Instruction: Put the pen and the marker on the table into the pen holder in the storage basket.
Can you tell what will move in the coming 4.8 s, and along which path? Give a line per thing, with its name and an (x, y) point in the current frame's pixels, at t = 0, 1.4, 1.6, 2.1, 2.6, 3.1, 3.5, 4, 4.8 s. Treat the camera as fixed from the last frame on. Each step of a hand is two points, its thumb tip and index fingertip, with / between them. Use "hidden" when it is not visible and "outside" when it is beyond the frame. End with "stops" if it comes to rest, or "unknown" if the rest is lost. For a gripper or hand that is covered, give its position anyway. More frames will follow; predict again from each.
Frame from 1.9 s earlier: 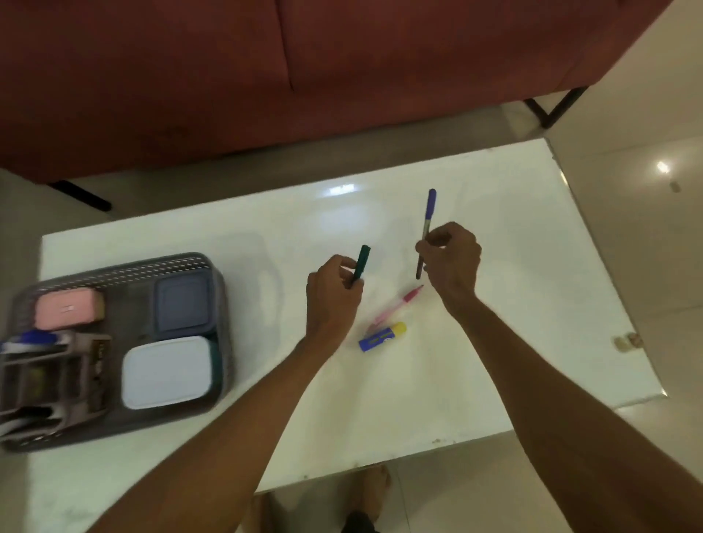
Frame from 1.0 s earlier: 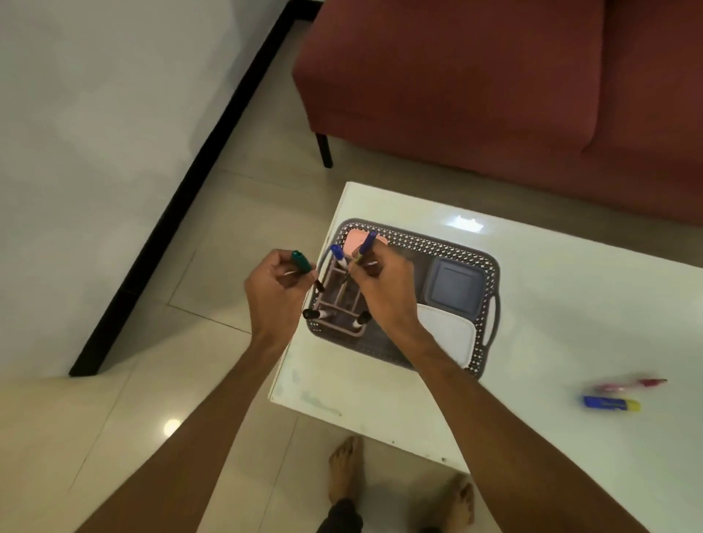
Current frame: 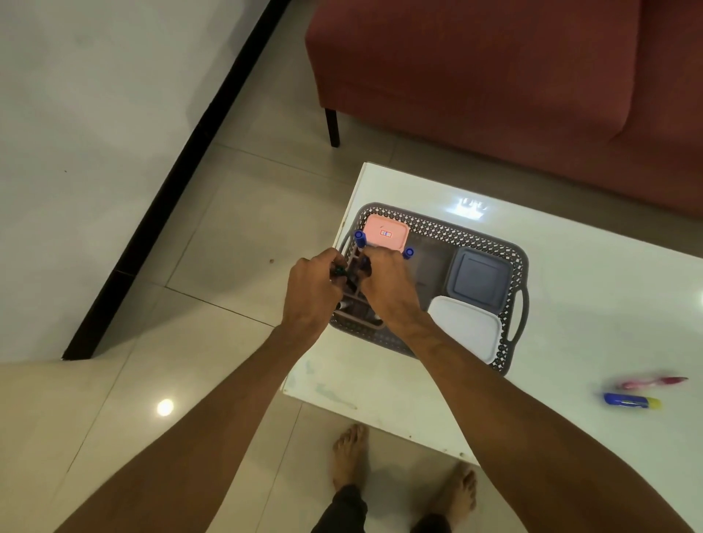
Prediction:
green-capped pen: (339, 271) (361, 256) stops
pink pen: (654, 382) (654, 382) (654, 382) (654, 382) (647, 383) (676, 365) (575, 307) (475, 296) (456, 290)
blue marker with yellow cap: (632, 401) (632, 401) (632, 401) (632, 401) (658, 405) (656, 385) (541, 321) (416, 287) (460, 291)
left hand: (342, 279)/(345, 270) (451, 323)/(444, 290) (547, 351)/(545, 320) (656, 422)/(667, 401) (631, 418)/(631, 394) (621, 390)/(617, 372) (500, 326)/(495, 315) (406, 287)/(394, 270) (383, 293)/(384, 284)
right hand: (363, 275)/(359, 263) (481, 312)/(496, 284) (572, 345)/(585, 321) outside (683, 413)/(663, 381) (700, 397)/(696, 389) (576, 335)/(585, 334) (472, 318)/(474, 303) (450, 308)/(453, 297)

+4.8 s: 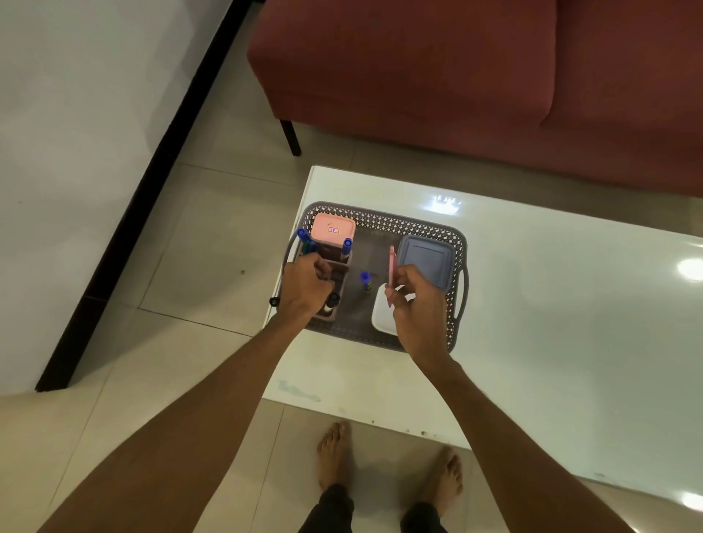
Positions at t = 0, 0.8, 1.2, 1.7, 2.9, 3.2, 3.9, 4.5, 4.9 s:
pink pen: (392, 273) (340, 262) (322, 268) (332, 266) stops
blue marker with yellow cap: (366, 280) (366, 280) (366, 280) (366, 280) (365, 252) (363, 246) (334, 288) stops
left hand: (329, 284)/(328, 275) (291, 265)/(288, 259) (281, 264)/(280, 257) (293, 256)/(290, 248) (303, 221)/(301, 215) (303, 229)/(300, 222) (305, 257)/(301, 248) (307, 281)/(301, 261) (243, 263)/(244, 257)
right hand: (387, 291)/(389, 279) (332, 272)/(333, 262) (322, 276)/(319, 271) (358, 277)/(357, 265) (375, 265)/(370, 253) (370, 255)/(378, 243) (339, 294)/(344, 284) (368, 287)/(385, 253) (454, 302)/(478, 296)

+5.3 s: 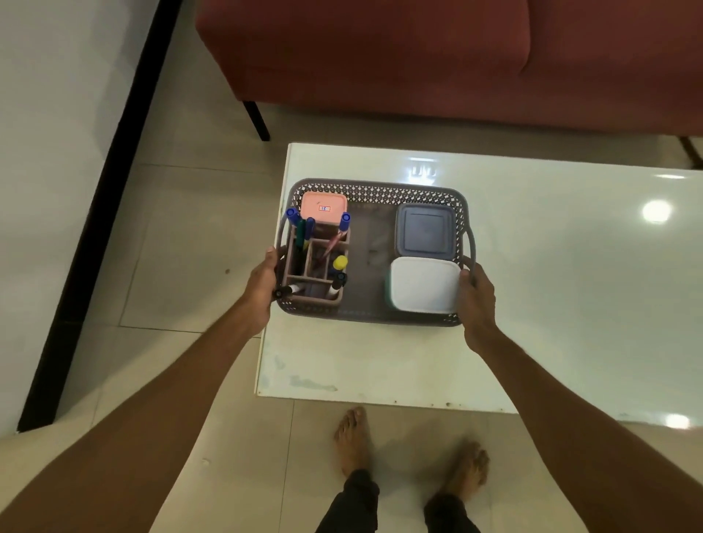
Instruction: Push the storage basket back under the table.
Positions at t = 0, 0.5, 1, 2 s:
green-capped pen: (300, 235) (270, 346) outside (313, 358)
blue-capped pen: (309, 230) (282, 340) outside (319, 352)
pink pen: (332, 244) (315, 353) outside (334, 362)
blue marker with yellow cap: (338, 267) (325, 366) outside (339, 365)
gray storage basket: (373, 252) (371, 353) outside (360, 364)
left hand: (272, 249)/(298, 255) (251, 370)/(277, 361) outside (300, 368)/(312, 364)
right hand: (467, 274)/(459, 257) (488, 372)/(475, 348) outside (422, 372)/(416, 364)

